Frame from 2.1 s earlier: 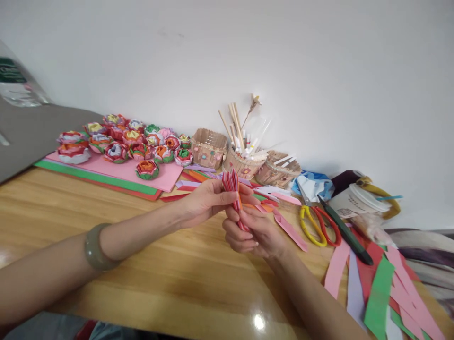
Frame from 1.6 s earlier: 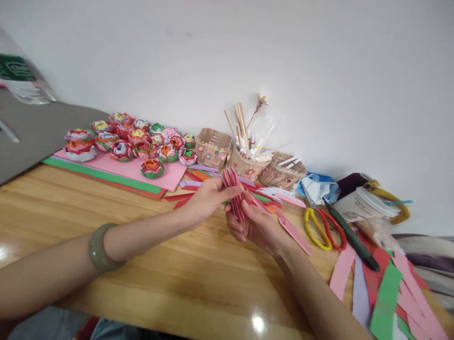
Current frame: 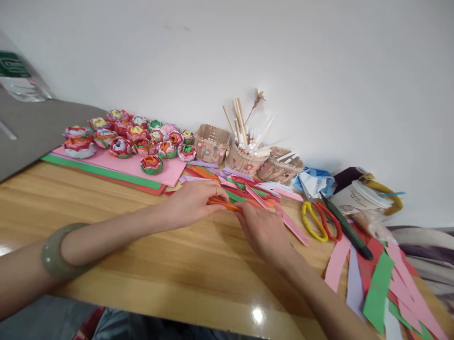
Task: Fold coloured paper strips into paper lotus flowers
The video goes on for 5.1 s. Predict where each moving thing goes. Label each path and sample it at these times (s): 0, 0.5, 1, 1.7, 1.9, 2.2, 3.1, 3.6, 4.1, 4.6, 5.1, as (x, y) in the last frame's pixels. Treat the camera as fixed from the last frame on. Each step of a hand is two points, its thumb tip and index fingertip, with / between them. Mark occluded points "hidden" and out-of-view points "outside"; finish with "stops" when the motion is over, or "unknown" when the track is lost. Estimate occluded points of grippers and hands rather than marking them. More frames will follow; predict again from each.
bundle of folded orange and pink paper strips: (227, 204) (223, 220) (224, 219) (225, 220) (229, 221) (226, 220) (243, 223) (255, 223) (247, 194) (253, 184) (259, 172)
thin piece of binding wire: hidden hidden hidden hidden hidden hidden hidden hidden hidden (301, 173) (344, 158)
left hand: (225, 205)/(229, 204) (223, 220)/(228, 222) (218, 221)/(225, 217) (217, 220)/(226, 218) (218, 218)/(225, 218) (216, 219)/(226, 217) (236, 223)/(243, 222) (244, 221)/(247, 224) (244, 195)/(240, 205) (253, 185)/(247, 197) (261, 173)/(265, 181)
right hand: (237, 213)/(233, 209) (233, 223)/(225, 214) (233, 221)/(225, 215) (233, 222)/(228, 213) (233, 226)/(230, 210) (231, 227)/(230, 212) (249, 223)/(247, 225) (269, 228)/(264, 219) (305, 184)/(296, 180) (302, 173)/(297, 178) (363, 140)/(352, 148)

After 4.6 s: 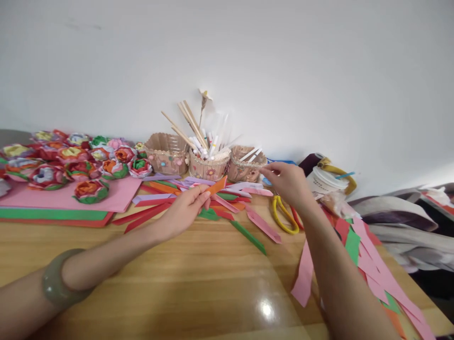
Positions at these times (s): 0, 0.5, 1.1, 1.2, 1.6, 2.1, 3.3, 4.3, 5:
bundle of folded orange and pink paper strips: (211, 191) (214, 177) (192, 159) (191, 157) (193, 161) (188, 158) (146, 121) (197, 161) (193, 162)
thin piece of binding wire: (261, 170) (291, 150) (253, 156) (243, 154) (223, 156) (239, 154) (219, 176) (196, 169) (193, 169)
left hand: (211, 192)/(207, 207) (215, 179)/(222, 186) (197, 160)/(207, 165) (196, 158)/(207, 164) (198, 161)/(212, 170) (191, 157)/(206, 167) (163, 133)/(171, 139) (196, 165)/(195, 168) (191, 158)/(188, 170)
right hand: (262, 170)/(260, 175) (303, 130)/(295, 139) (257, 129)/(252, 137) (251, 130)/(246, 139) (235, 141)/(228, 148) (246, 161)/(236, 141) (219, 174)/(217, 182) (196, 167)/(201, 183) (193, 168)/(195, 179)

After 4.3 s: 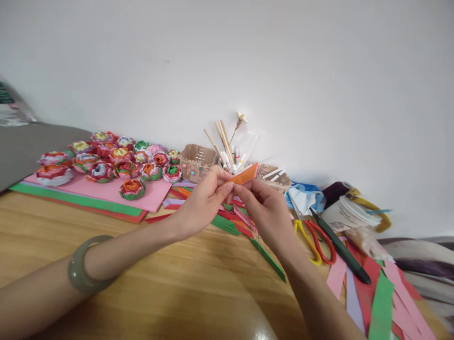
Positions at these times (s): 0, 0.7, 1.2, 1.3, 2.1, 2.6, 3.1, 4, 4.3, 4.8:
bundle of folded orange and pink paper strips: (236, 179) (232, 180) (224, 174) (218, 166) (246, 200) (239, 203) (228, 195) (232, 191) (235, 191) (229, 191)
thin piece of binding wire: (234, 186) (231, 186) (229, 188) (225, 185) (244, 197) (240, 199) (229, 194) (233, 194) (237, 194) (232, 192)
left hand: (235, 182)/(232, 185) (230, 175)/(227, 186) (223, 167)/(219, 175) (216, 162)/(213, 170) (244, 192)/(231, 198) (236, 205)/(231, 211) (235, 186)/(228, 194) (233, 186)/(226, 192) (237, 186)/(238, 193) (230, 181)/(226, 190)
right hand: (235, 185)/(236, 200) (232, 185)/(231, 195) (230, 192)/(229, 199) (230, 194)/(228, 199) (238, 198)/(238, 207) (248, 197)/(243, 204) (234, 200)/(225, 204) (237, 195)/(234, 180) (239, 196)/(232, 173) (235, 196)/(230, 190)

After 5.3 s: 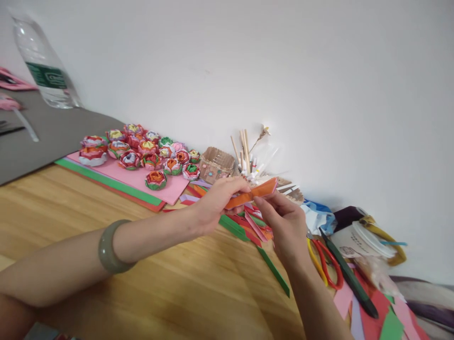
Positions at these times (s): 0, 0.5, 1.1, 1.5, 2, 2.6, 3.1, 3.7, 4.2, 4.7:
bundle of folded orange and pink paper strips: (250, 195) (254, 194) (249, 190) (260, 205) (258, 205) (251, 205) (248, 202) (232, 179) (237, 183) (250, 197)
thin piece of binding wire: (252, 196) (256, 196) (250, 197) (258, 208) (257, 208) (254, 206) (251, 204) (260, 197) (254, 193) hidden
left hand: (249, 189)/(246, 197) (258, 190)/(252, 194) (252, 186)/(246, 190) (263, 199)/(263, 200) (265, 199)/(263, 209) (268, 199)/(265, 204) (259, 191)/(254, 207) (248, 170)/(238, 186) (250, 173)/(241, 185) (259, 196)/(244, 202)
right hand: (254, 197)/(250, 197) (258, 195)/(255, 209) (250, 201)/(243, 208) (257, 209)/(247, 194) (260, 208)/(255, 216) (258, 207)/(256, 217) (256, 207)/(258, 218) (280, 207)/(278, 220) (313, 202)/(313, 213) (349, 208)/(332, 208)

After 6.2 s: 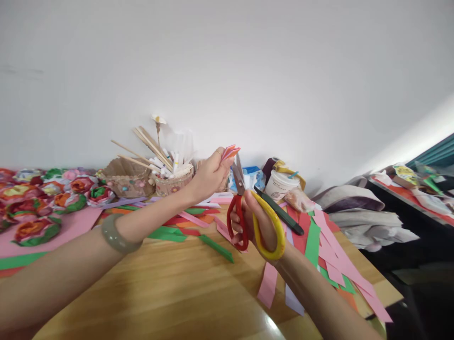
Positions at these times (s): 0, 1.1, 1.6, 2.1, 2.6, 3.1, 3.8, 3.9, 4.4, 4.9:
bundle of folded orange and pink paper strips: hidden (132, 206) (102, 205) (114, 199) (126, 196) (121, 199) (117, 198) (119, 204) (120, 196) (123, 195)
scissors with red and yellow handles: (248, 203) (238, 206) stops
thin piece of binding wire: hidden (139, 202) (107, 201) (118, 199) (129, 197) (124, 201) (124, 199) (124, 200) (123, 198) (126, 194)
right hand: (242, 189)/(239, 221) (143, 200)/(134, 193) (122, 207)/(106, 204) (127, 204)/(117, 203) (132, 194)/(133, 205) (129, 201)/(128, 212) (128, 199)/(126, 208) (131, 200)/(128, 209) (123, 199)/(129, 207) (132, 193)/(134, 201)

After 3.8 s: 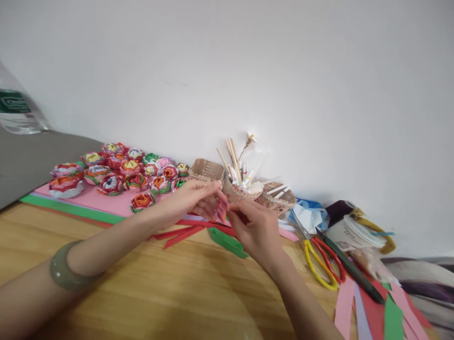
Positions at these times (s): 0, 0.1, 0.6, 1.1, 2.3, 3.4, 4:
left hand: (226, 190)/(222, 206) (229, 199)/(225, 201) (220, 195)/(222, 201) (224, 201)/(230, 201) (225, 199)/(221, 201) (224, 204)/(234, 198) (219, 208)/(222, 202)
right hand: (230, 210)/(224, 216) (229, 210)/(224, 217) (231, 210)/(231, 218) (233, 205)/(230, 211) (232, 207)/(227, 206) (239, 204)/(227, 195) (232, 209)/(218, 199)

